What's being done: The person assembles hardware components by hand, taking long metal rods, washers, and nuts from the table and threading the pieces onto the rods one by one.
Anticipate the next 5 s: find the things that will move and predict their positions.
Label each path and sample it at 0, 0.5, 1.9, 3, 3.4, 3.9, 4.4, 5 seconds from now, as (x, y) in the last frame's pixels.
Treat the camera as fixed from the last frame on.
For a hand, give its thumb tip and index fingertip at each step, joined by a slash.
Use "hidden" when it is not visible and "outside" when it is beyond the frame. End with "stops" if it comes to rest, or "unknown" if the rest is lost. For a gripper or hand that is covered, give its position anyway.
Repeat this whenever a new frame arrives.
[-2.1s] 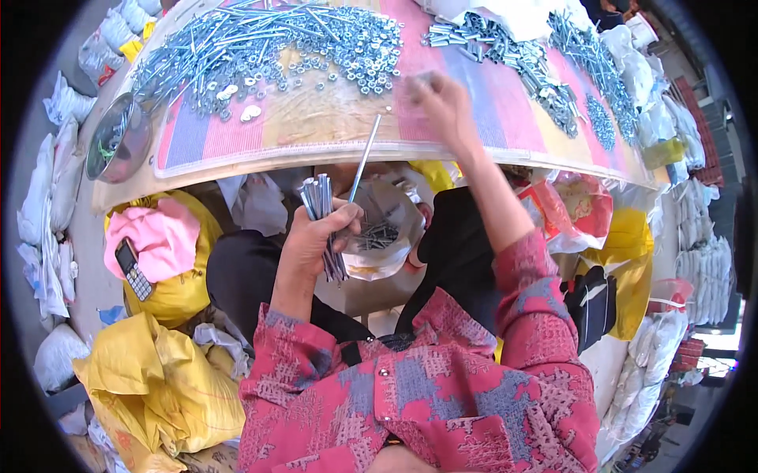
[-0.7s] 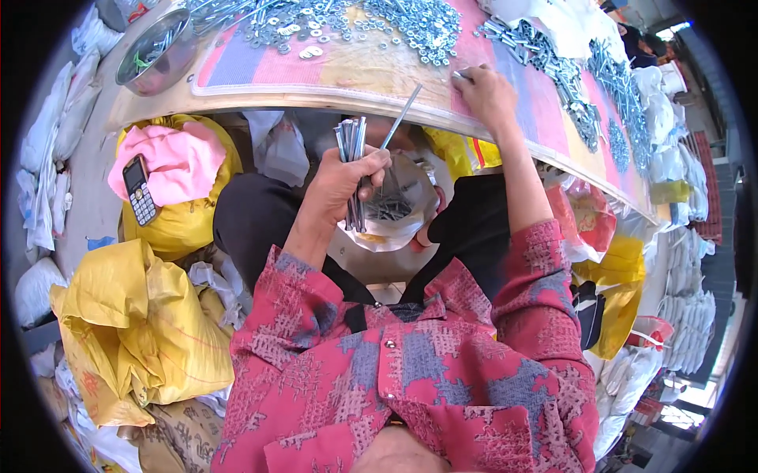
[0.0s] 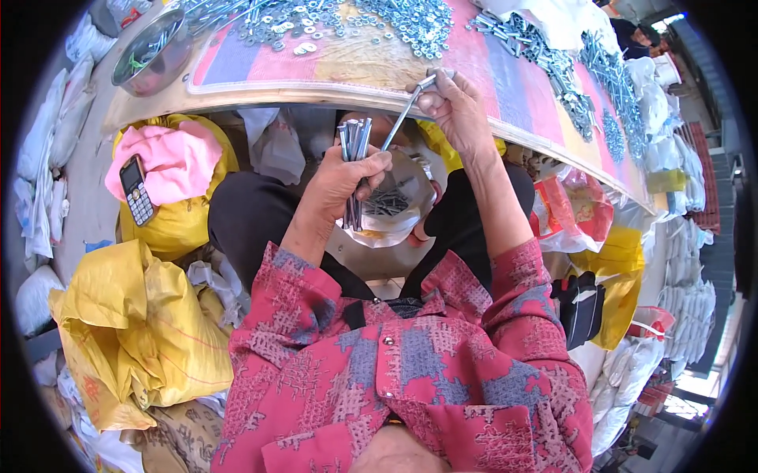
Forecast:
bundle of long metal bolts: (353, 171) (324, 161) (348, 153) (341, 149) (340, 159) (354, 142) (360, 158) (373, 139)
long metal bolt: (399, 121) (352, 100) (374, 96) (361, 90) (363, 99) (385, 95) (390, 104) (416, 98)
left hand: (385, 155)/(386, 160) (340, 124)/(351, 123) (375, 126)/(378, 127) (361, 120)/(363, 122) (368, 130)/(369, 131) (383, 130)/(381, 133) (387, 139)/(387, 141) (405, 139)/(400, 134)
right hand: (445, 70)/(428, 72) (349, 112)/(345, 104) (383, 48)/(392, 48) (375, 43)/(378, 39) (385, 37)/(384, 39) (393, 68)/(394, 68) (411, 70)/(406, 77) (449, 50)/(456, 46)

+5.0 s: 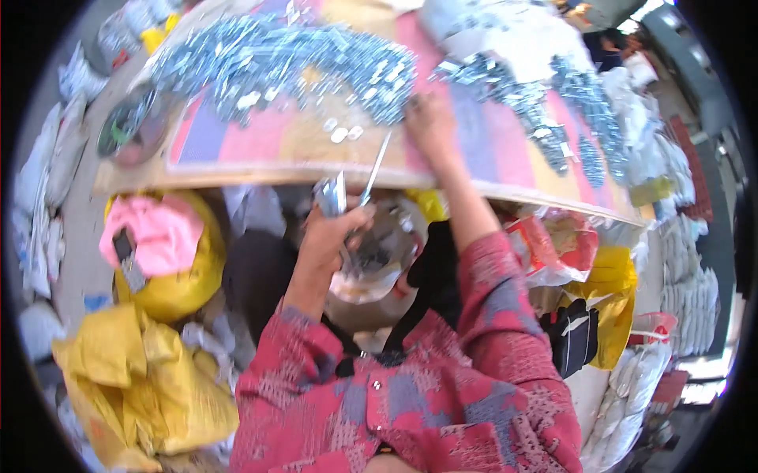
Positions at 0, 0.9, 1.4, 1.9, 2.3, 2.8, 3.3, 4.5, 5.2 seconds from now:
bundle of long metal bolts: (336, 215) (335, 222) (321, 230) (321, 224) (322, 219) (319, 225) (314, 218) (299, 240) (348, 250)
long metal bolt: (374, 170) (373, 171) (341, 167) (330, 154) (338, 157) (345, 162) (322, 158) (363, 200) hidden
flat metal washer: (365, 197) (362, 197) (353, 193) (345, 188) (338, 184) hidden hidden hidden hidden
small metal nut: hidden (388, 132) (340, 178) (339, 173) (337, 170) (331, 171) (324, 172) hidden hidden
left hand: (365, 214)/(362, 207) (366, 210)/(361, 208) (344, 207)/(343, 205) (322, 200)/(330, 199) (343, 199)/(344, 193) (346, 205)/(346, 200) (335, 197)/(333, 196) (333, 228)/(333, 225) (372, 239)/(377, 230)
right hand: (408, 109)/(415, 103) (394, 136)/(390, 135) (364, 174)/(364, 174) (329, 224)/(317, 203) (334, 218)/(324, 204) (350, 178)/(350, 182) (285, 288)/(267, 273) (352, 217)/(356, 213) (364, 210)/(354, 216)

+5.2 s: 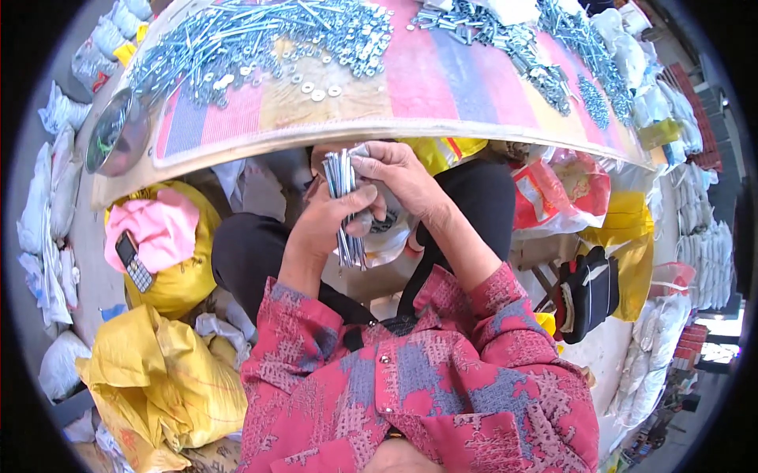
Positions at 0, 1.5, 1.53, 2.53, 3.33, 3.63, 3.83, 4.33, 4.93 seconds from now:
bundle of long metal bolts: (346, 206) (341, 186) (339, 187) (331, 198) (306, 200) (311, 196) (313, 195) (276, 191) (323, 189)
long metal bolt: hidden (373, 124) (371, 124) (370, 138) (326, 130) (328, 131) (334, 126) (270, 126) (348, 121)
left hand: (370, 190)/(375, 181) (362, 171)/(367, 178) (361, 167)/(366, 173) (356, 177)/(360, 183) (325, 173)/(336, 164) (333, 167)/(337, 159) (337, 166)/(341, 156) (284, 152)/(291, 147) (346, 161)/(352, 154)
right hand: (357, 161)/(348, 169) (452, 47)/(456, 39) (453, 46)/(456, 40) (423, 84)/(416, 94) (339, 83)/(345, 80) (337, 83)/(345, 88) (345, 74)/(339, 92) (293, 78)/(293, 67) (356, 71)/(349, 84)

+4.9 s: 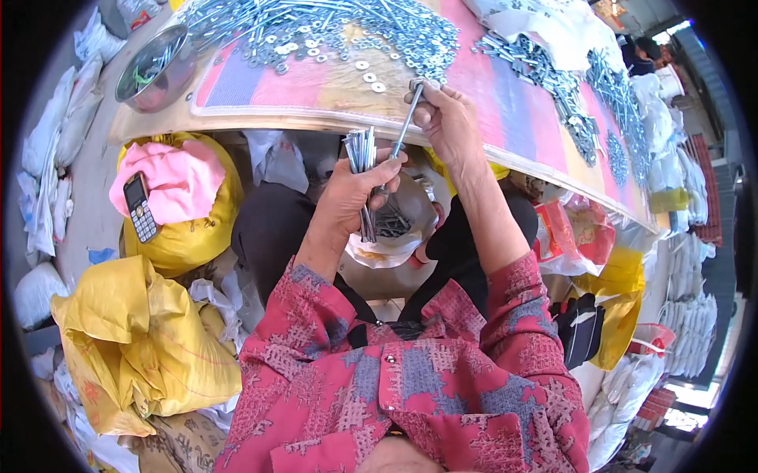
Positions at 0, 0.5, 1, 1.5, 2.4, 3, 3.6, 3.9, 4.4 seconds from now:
bundle of long metal bolts: (365, 183) (381, 182) (373, 180) (379, 187) (350, 168) (349, 171) (360, 186) (361, 193) (380, 208)
long metal bolt: (406, 124) (424, 127) (413, 125) (426, 138) (368, 103) (370, 108) (413, 138) hidden hidden
flat metal washer: hidden (413, 149) (403, 150) (414, 159) (369, 128) (370, 135) (394, 166) hidden hidden
small metal nut: hidden hidden hidden (443, 105) (368, 113) (371, 125) hidden hidden hidden
left hand: (396, 162)/(400, 157) (413, 165)/(410, 163) (407, 163)/(403, 161) (413, 172)/(408, 172) (366, 147)/(373, 137) (370, 150)/(373, 143) (393, 176)/(393, 175) (390, 190)/(393, 188) (403, 189)/(412, 177)
right hand: (425, 79)/(414, 89) (473, 65)/(473, 64) (464, 57)/(466, 67) (449, 106)/(448, 113) (389, 132)/(386, 102) (377, 159)/(373, 138) (399, 156)/(388, 158) (401, 169)/(401, 160) (393, 165)/(393, 174)

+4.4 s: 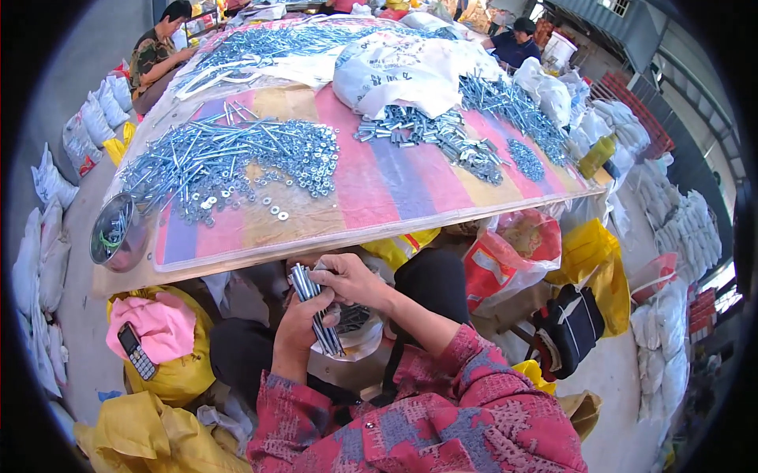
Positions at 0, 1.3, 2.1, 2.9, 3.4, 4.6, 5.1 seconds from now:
bundle of long metal bolts: (316, 310) (311, 300) (312, 306) (279, 307) (285, 305) (302, 290) (305, 289)
long metal bolt: hidden (327, 250) (334, 256) (280, 253) (287, 250) (314, 234) (318, 232)
flat metal washer: hidden hidden hidden hidden (285, 213) (316, 262) (320, 260)
left hand: (328, 288)/(333, 276) (330, 275)/(339, 278) (331, 287)/(338, 299) (288, 280)/(295, 273) (298, 278)/(303, 274) (317, 267)/(321, 264) (325, 267)/(323, 267)
right hand: (311, 274)/(317, 280) (404, 152)/(412, 154) (350, 204)/(355, 217) (286, 213)/(289, 208) (287, 212)/(290, 222) (316, 196)/(313, 208) (333, 183)/(326, 179)

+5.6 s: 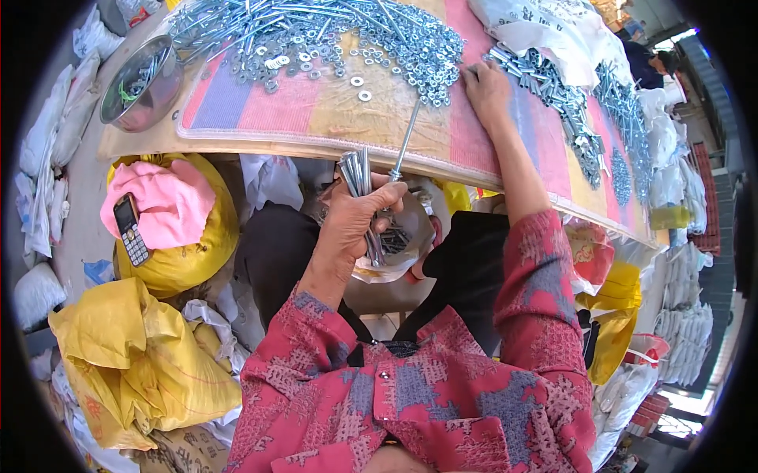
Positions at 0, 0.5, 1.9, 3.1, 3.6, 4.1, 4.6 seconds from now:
bundle of long metal bolts: (365, 206) (362, 208) (346, 199) (330, 206) (336, 229) (357, 222) (387, 230)
long metal bolt: (405, 142) (399, 151) (365, 123) (358, 137) (398, 179) hidden hidden
left hand: (399, 187)/(396, 184) (397, 188)/(391, 187) (366, 175)/(369, 173) (354, 182)/(356, 174) (378, 223)/(379, 223) (389, 229)/(392, 219) (411, 211)/(420, 214)
right hand: (462, 72)/(467, 69) (457, 94)/(463, 94) (377, 194)/(371, 180) (358, 206)/(351, 183) (375, 213)/(369, 199) (379, 208)/(371, 209) (435, 163)/(424, 181)

